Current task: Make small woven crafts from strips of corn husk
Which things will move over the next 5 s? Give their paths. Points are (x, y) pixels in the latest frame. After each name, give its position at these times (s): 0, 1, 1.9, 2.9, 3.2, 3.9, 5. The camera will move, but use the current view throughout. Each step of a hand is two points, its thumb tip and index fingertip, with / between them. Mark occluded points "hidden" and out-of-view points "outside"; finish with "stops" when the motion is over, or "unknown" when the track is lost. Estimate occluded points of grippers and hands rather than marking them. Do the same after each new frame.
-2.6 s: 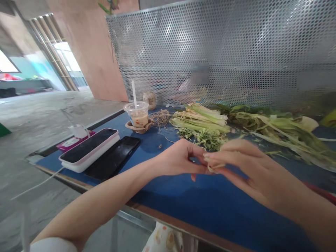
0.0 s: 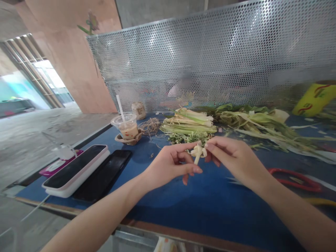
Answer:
small woven corn husk craft: (198, 151) (199, 157) (201, 163) (192, 150) (190, 150) (193, 154) (201, 149)
left hand: (202, 170)/(202, 144) (201, 165)/(204, 143) (202, 159)/(205, 170) (197, 151)/(192, 171) (186, 143)/(191, 151) (190, 148)/(200, 148) (198, 167)/(192, 141)
right hand: (205, 146)/(207, 159) (203, 150)/(207, 163) (206, 145)/(212, 158) (194, 158)/(192, 174) (210, 154)/(219, 171) (190, 156)/(193, 150) (198, 151)/(200, 150)

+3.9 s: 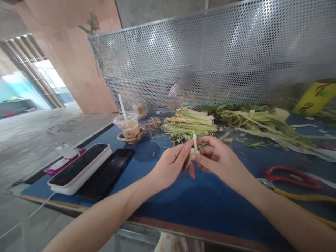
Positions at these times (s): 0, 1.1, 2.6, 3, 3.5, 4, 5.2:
small woven corn husk craft: (194, 153) (202, 147) (194, 159) (191, 158) (199, 165) (198, 159) (197, 150)
left hand: (192, 146)/(201, 147) (200, 164)/(193, 140) (199, 164)/(198, 167) (197, 161)/(201, 161) (200, 169)/(184, 135) (201, 168)/(192, 143) (202, 171)/(194, 143)
right hand: (192, 154)/(194, 149) (199, 149)/(201, 149) (198, 154)/(197, 143) (200, 153)/(198, 142) (194, 154)/(202, 162) (198, 147)/(206, 156) (197, 149)/(195, 151)

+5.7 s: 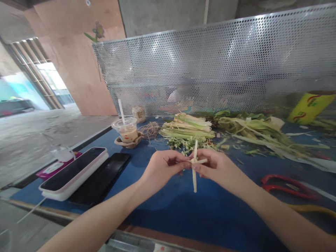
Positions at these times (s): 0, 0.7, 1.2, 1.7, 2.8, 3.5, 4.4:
small woven corn husk craft: (194, 162) (191, 169) (192, 166) (189, 163) (191, 174) (192, 164) (192, 160)
left hand: (190, 166)/(190, 166) (190, 161)/(187, 159) (186, 154)/(181, 157) (191, 156)/(188, 156) (193, 184)/(195, 178) (191, 164)/(193, 162) (193, 165)/(191, 157)
right hand: (191, 162)/(190, 159) (189, 171)/(191, 174) (189, 169)/(189, 171) (195, 162)/(189, 171) (202, 172)/(216, 183) (198, 168)/(197, 166) (204, 164)/(203, 169)

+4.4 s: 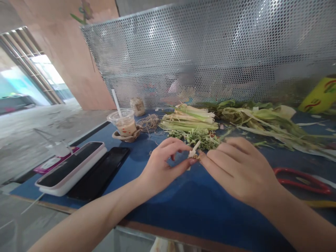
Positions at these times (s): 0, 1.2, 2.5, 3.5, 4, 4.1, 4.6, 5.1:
small woven corn husk craft: (193, 155) (191, 159) (188, 152) (198, 145) (188, 144) (188, 146) (191, 149) (188, 147)
left hand: (194, 160)/(193, 151) (191, 155)/(198, 156) (190, 147)/(189, 159) (194, 132)/(206, 144) (185, 149)/(187, 132) (186, 150)/(187, 131) (190, 146)/(189, 133) (190, 146)/(187, 145)
right hand: (206, 159)/(206, 164) (191, 165)/(189, 173) (186, 164)/(187, 167) (199, 144)/(199, 152) (201, 153)/(195, 133) (200, 154)/(195, 137) (203, 155)/(195, 159) (201, 158)/(189, 155)

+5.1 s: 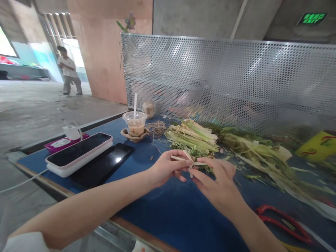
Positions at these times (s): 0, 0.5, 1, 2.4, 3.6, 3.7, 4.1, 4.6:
small woven corn husk craft: (191, 163) (191, 164) (194, 171) (192, 170) (192, 164) (193, 163) (196, 166) (198, 167)
left hand: (194, 162)/(191, 161) (195, 165)/(194, 159) (200, 173)/(203, 163) (188, 176)/(191, 153) (189, 155)/(185, 161) (189, 155)/(186, 160) (192, 170)/(196, 150) (195, 169)/(198, 151)
right hand: (200, 176)/(191, 171) (197, 177)/(197, 166) (196, 171)/(196, 175) (200, 167)/(201, 172) (199, 173)/(206, 190) (199, 172)/(204, 188) (199, 171)/(200, 188) (202, 165)/(193, 171)

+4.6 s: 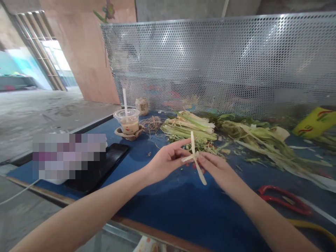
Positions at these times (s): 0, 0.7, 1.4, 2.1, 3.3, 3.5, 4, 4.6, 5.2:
small woven corn husk craft: (195, 157) (193, 158) (196, 168) (197, 164) (200, 164) (202, 162) (192, 162) (194, 169) (191, 165)
left hand: (192, 159)/(194, 140) (199, 165)/(194, 170) (201, 177)/(194, 195) (201, 173)/(197, 184) (200, 172)/(202, 190) (199, 170)/(202, 189) (198, 167)/(194, 160) (202, 177)/(191, 175) (200, 171)/(194, 172)
right hand: (198, 154)/(191, 161) (201, 156)/(200, 161) (195, 162)/(195, 166) (197, 157)/(195, 158) (195, 168)/(198, 166) (197, 163)/(199, 163) (197, 157)/(198, 160) (198, 158)/(206, 167) (205, 155)/(213, 165)

